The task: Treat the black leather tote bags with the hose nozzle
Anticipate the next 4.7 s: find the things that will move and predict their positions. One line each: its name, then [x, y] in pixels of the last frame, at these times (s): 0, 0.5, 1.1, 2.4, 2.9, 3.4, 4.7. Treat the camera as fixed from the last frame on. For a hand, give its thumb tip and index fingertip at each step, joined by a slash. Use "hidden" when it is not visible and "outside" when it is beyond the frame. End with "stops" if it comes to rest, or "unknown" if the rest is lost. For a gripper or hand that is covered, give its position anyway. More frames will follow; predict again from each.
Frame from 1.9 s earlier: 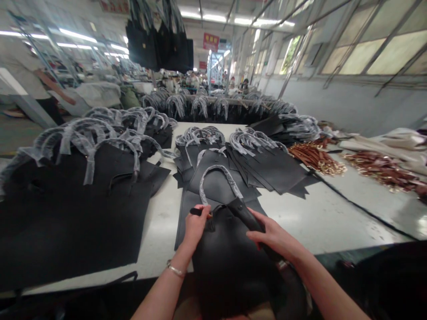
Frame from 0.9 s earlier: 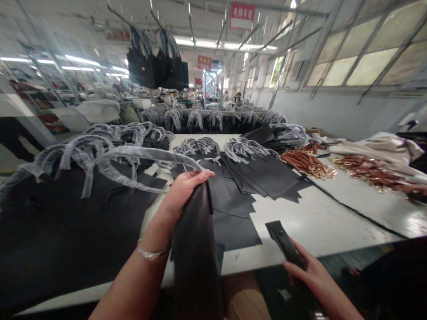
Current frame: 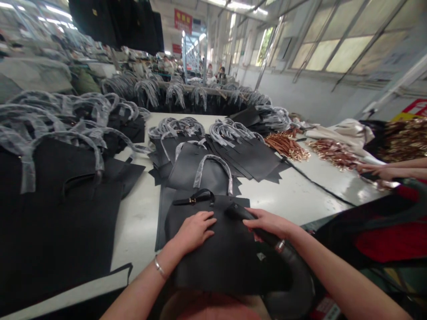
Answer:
black hose nozzle: [244, 216] [262, 200] [259, 192] [214, 207] [200, 215] [203, 194] [227, 212]
black leather tote bag: [215, 247] [213, 244] [214, 242] [201, 247] [197, 252] [196, 247] [208, 255]
left hand: [213, 233]/[218, 222] [216, 233]/[220, 221] [211, 222]/[218, 221] [202, 225]/[187, 201] [197, 227]/[183, 198] [198, 227]/[176, 196] [207, 219]/[209, 221]
right hand: [245, 223]/[242, 219] [257, 203]/[257, 201] [255, 193]/[256, 194] [216, 216]/[211, 210] [206, 227]/[197, 215] [204, 209]/[203, 190] [236, 231]/[228, 208]

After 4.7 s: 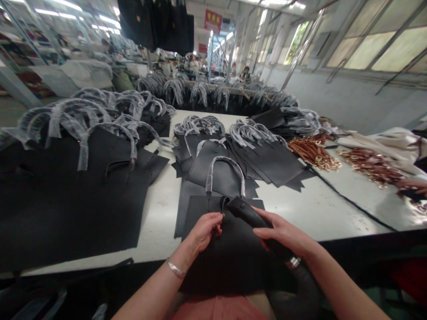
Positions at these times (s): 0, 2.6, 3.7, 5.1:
black hose nozzle: [246, 212] [270, 211] [273, 212] [263, 190]
black leather tote bag: [225, 249] [91, 192] [107, 207] [107, 207]
black leather tote bag: [217, 169] [217, 169] [229, 207] [218, 233]
left hand: [225, 215]/[225, 218] [143, 188]/[142, 174] [204, 218]/[201, 221] [219, 220]/[222, 212]
right hand: [255, 231]/[246, 208] [269, 219]/[275, 210] [271, 218]/[276, 210] [260, 192]/[262, 194]

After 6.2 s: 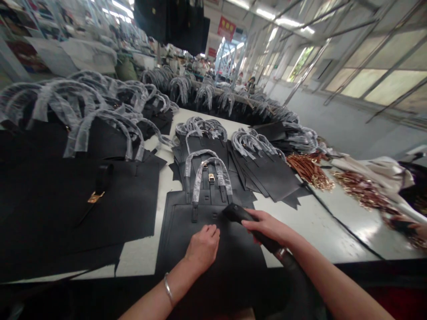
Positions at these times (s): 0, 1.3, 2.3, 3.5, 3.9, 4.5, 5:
black hose nozzle: [240, 215] [202, 211] [176, 195] [234, 223] [240, 221] [233, 239] [235, 225]
black leather tote bag: [213, 258] [208, 255] [208, 243] [209, 256] [212, 263] [213, 270] [216, 267]
left hand: [216, 237]/[220, 232] [218, 247]/[220, 238] [216, 246]/[217, 246] [205, 192]/[204, 191] [205, 220]/[206, 227] [218, 238]/[218, 232] [213, 237]/[217, 229]
right hand: [244, 224]/[241, 220] [204, 219]/[203, 218] [176, 204]/[175, 198] [235, 236]/[239, 218] [240, 235]/[242, 215] [239, 256]/[234, 232] [239, 242]/[236, 220]

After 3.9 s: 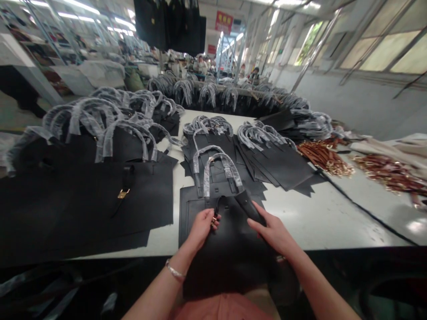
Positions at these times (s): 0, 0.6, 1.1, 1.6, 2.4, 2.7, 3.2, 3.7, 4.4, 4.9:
black hose nozzle: [249, 207] [243, 222] [244, 210] [245, 211] [232, 213] [220, 214] [203, 206] [197, 201] [264, 178] [302, 217]
black leather tote bag: [227, 247] [227, 252] [229, 251] [230, 251] [228, 250] [228, 250] [218, 246] [219, 244] [229, 243] [221, 232]
left hand: [216, 209]/[219, 215] [229, 223]/[230, 219] [226, 224]/[228, 217] [223, 224]/[222, 210] [232, 233]/[238, 229] [233, 234]/[240, 233] [193, 214]/[187, 208] [195, 214]/[189, 215] [199, 208]/[192, 211] [207, 182]/[203, 185]
right hand: [249, 219]/[251, 202] [249, 234]/[243, 217] [248, 223]/[245, 207] [249, 223]/[246, 207] [238, 227]/[233, 210] [221, 221]/[218, 218] [206, 214]/[204, 210] [197, 204]/[201, 204] [266, 188]/[263, 178] [303, 223]/[299, 215]

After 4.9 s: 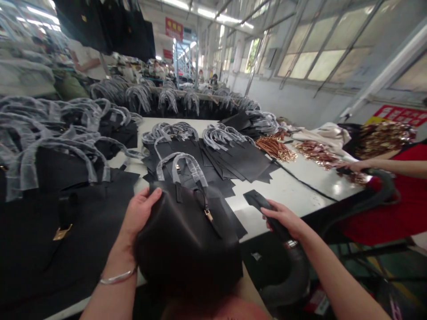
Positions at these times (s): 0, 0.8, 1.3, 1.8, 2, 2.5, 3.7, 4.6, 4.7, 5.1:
black hose nozzle: [260, 204] [249, 214] [227, 219] [228, 214] [222, 216] [235, 204] [175, 227] [198, 193] [214, 198] [236, 210]
black leather tote bag: [190, 240] [200, 262] [202, 265] [201, 268] [202, 267] [202, 265] [207, 261] [207, 257] [209, 252] [207, 243]
left hand: [167, 194]/[166, 197] [209, 219]/[211, 217] [208, 234]/[210, 227] [208, 234]/[209, 227] [208, 234]/[209, 227] [208, 234]/[209, 227] [210, 249]/[212, 244] [197, 231]/[196, 228] [185, 220]/[179, 212] [175, 207]/[170, 207]
right hand: [260, 209]/[258, 203] [252, 222]/[248, 210] [231, 230]/[224, 219] [231, 221]/[227, 216] [226, 223]/[222, 217] [237, 202]/[238, 205] [180, 238]/[174, 222] [203, 206]/[204, 190] [217, 208]/[218, 193] [236, 218]/[241, 206]

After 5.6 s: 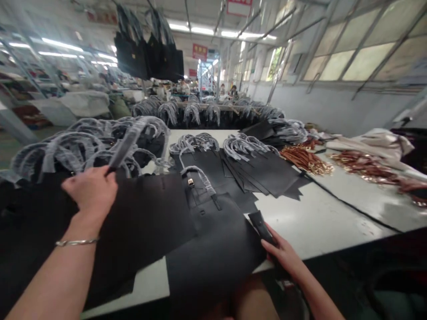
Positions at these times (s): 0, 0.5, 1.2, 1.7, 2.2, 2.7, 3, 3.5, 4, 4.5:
black hose nozzle: [262, 228] [268, 224] [264, 201] [263, 206] [252, 205] [267, 202] [280, 215] [280, 220] [281, 217] [270, 203]
black leather tote bag: [217, 253] [220, 249] [226, 253] [224, 251] [224, 250] [225, 245] [232, 237] stops
left hand: [118, 173]/[108, 173] [221, 213]/[218, 201] [232, 226]/[230, 212] [236, 224]/[233, 210] [237, 224]/[234, 210] [235, 215]/[235, 209] [250, 196]/[251, 198] [258, 198]/[256, 201] [258, 195]/[258, 197] [249, 195]/[250, 193]
right hand: [262, 239]/[265, 223] [267, 231]/[269, 222] [262, 197]/[263, 200] [266, 206]/[264, 207] [253, 203]/[254, 206] [269, 203]/[266, 202] [284, 222]/[283, 216] [285, 226]/[283, 220] [283, 221]/[283, 217] [271, 202]/[268, 203]

